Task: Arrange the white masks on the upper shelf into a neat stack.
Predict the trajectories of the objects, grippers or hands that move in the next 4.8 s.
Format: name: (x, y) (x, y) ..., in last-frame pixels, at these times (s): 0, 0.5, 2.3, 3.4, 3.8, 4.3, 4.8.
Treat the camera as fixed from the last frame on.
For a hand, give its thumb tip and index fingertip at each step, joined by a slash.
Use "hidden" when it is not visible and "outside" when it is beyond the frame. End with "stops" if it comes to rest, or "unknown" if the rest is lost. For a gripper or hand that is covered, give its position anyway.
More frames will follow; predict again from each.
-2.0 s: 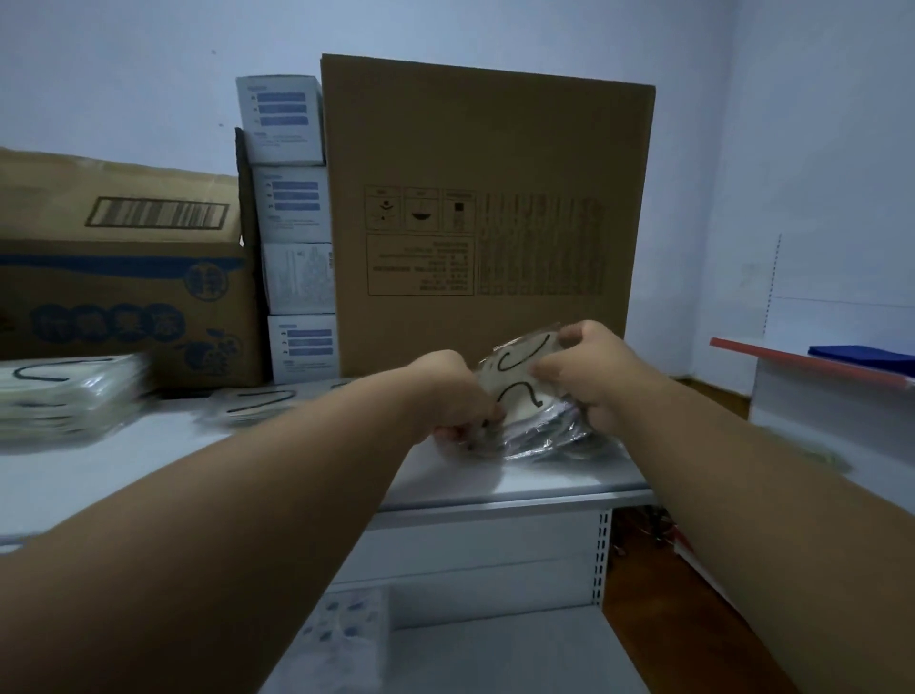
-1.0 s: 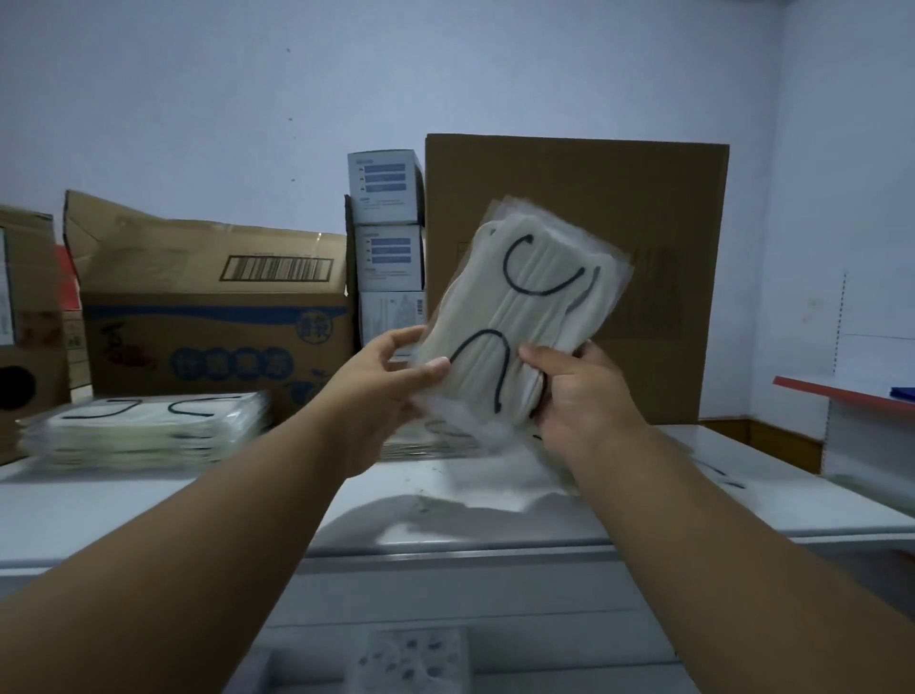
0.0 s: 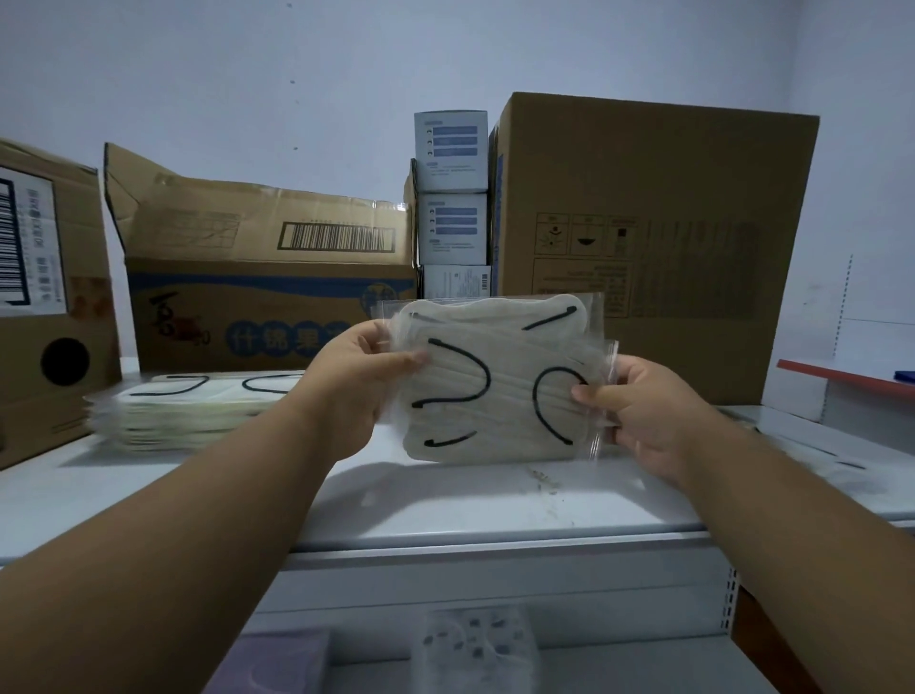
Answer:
bunch of wrapped white masks with black loops: (496, 379) (507, 338) (482, 323) (499, 369) (492, 411) (494, 405) (492, 375)
left hand: (424, 365)/(423, 344) (387, 345)/(392, 342) (427, 337)/(426, 333) (413, 341)/(434, 348) (418, 419)/(416, 377) (393, 429)/(412, 389) (423, 375)/(434, 374)
right hand: (567, 398)/(567, 378) (589, 376)/(591, 367) (552, 385)/(551, 366) (562, 361)/(549, 352) (562, 408)/(557, 390) (573, 415)/(554, 395) (558, 368)/(557, 363)

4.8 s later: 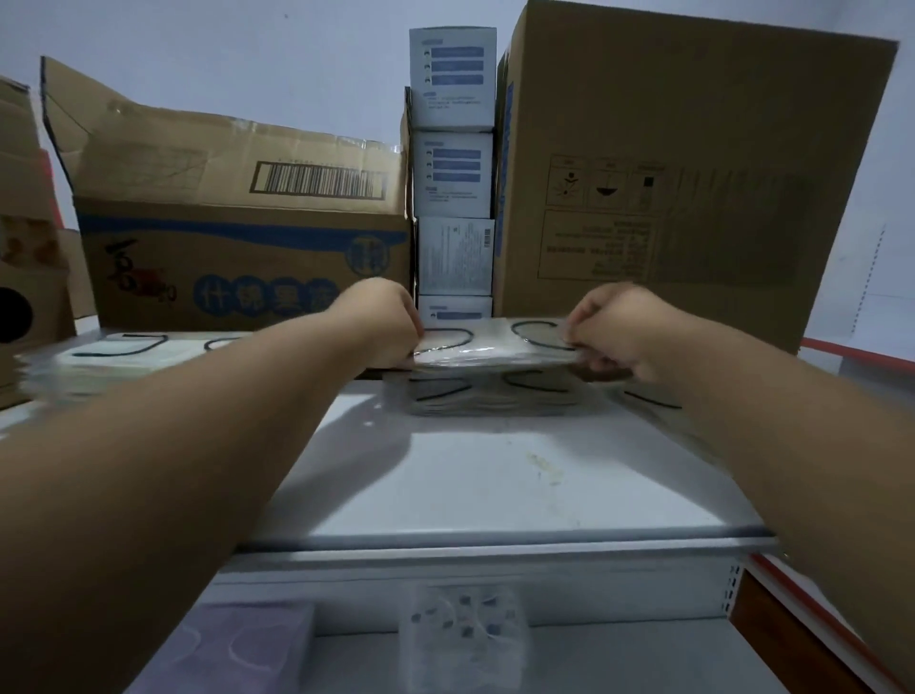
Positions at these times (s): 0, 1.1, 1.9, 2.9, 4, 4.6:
bunch of wrapped white masks with black loops: (493, 343) (494, 380) (442, 378) stops
bunch of wrapped white masks with black loops: (658, 411) (658, 411) (658, 411) (607, 374) (461, 322) (484, 385)
left hand: (412, 342)/(425, 341) (478, 385)/(462, 363) (660, 394)/(655, 400) (749, 380)/(712, 346) (371, 309)/(322, 266) (412, 411)/(410, 361)
right hand: (567, 337)/(567, 332) (522, 413)/(526, 385) (720, 368)/(707, 374) (840, 344)/(812, 339) (574, 325)/(586, 301) (582, 397)/(565, 355)

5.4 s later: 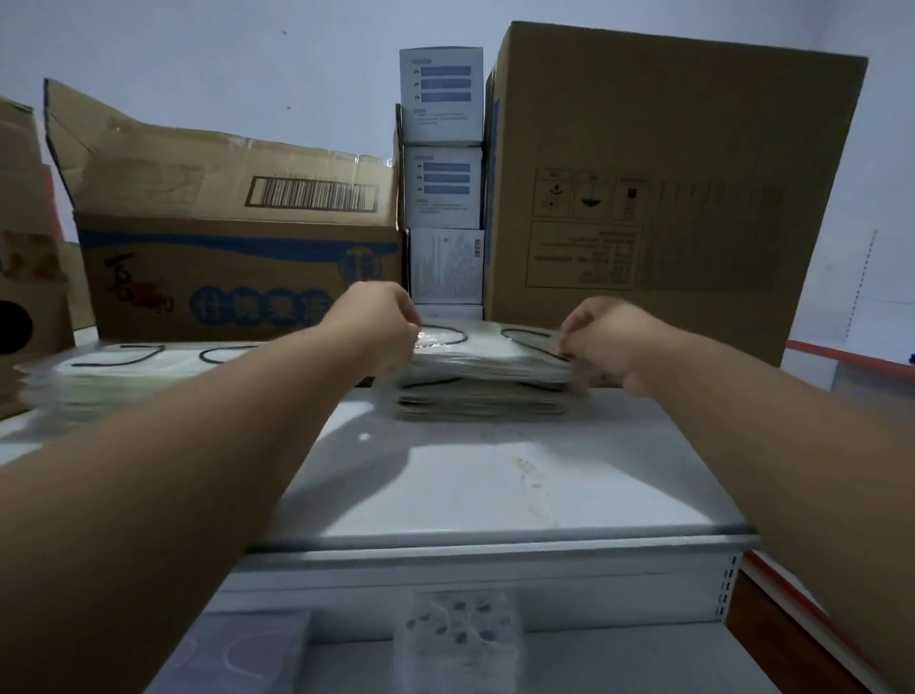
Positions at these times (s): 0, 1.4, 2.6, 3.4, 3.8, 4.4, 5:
bunch of wrapped white masks with black loops: (486, 348) (480, 375) (495, 375) (489, 366) stops
left hand: (414, 322)/(422, 327) (469, 404)/(478, 340) (478, 409)/(481, 339) (447, 397)/(438, 345) (446, 413)/(427, 338) (436, 388)/(399, 337) (455, 365)/(399, 350)
right hand: (558, 347)/(561, 337) (498, 409)/(496, 340) (468, 341)/(467, 361) (515, 408)/(532, 344) (522, 411)/(532, 343) (520, 384)/(541, 348) (515, 394)/(557, 333)

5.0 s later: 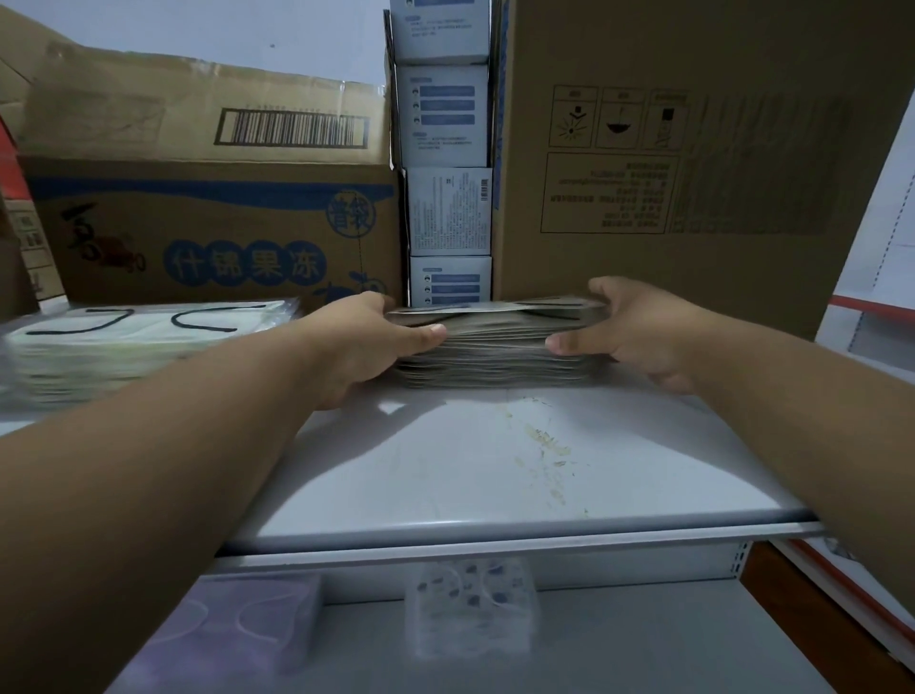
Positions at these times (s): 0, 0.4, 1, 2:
left hand: (462, 322)/(399, 308) (459, 346)/(450, 294) (483, 388)/(468, 310) (454, 308)/(468, 311)
right hand: (530, 354)/(576, 286) (547, 379)/(555, 301) (524, 387)/(537, 341) (508, 325)/(511, 334)

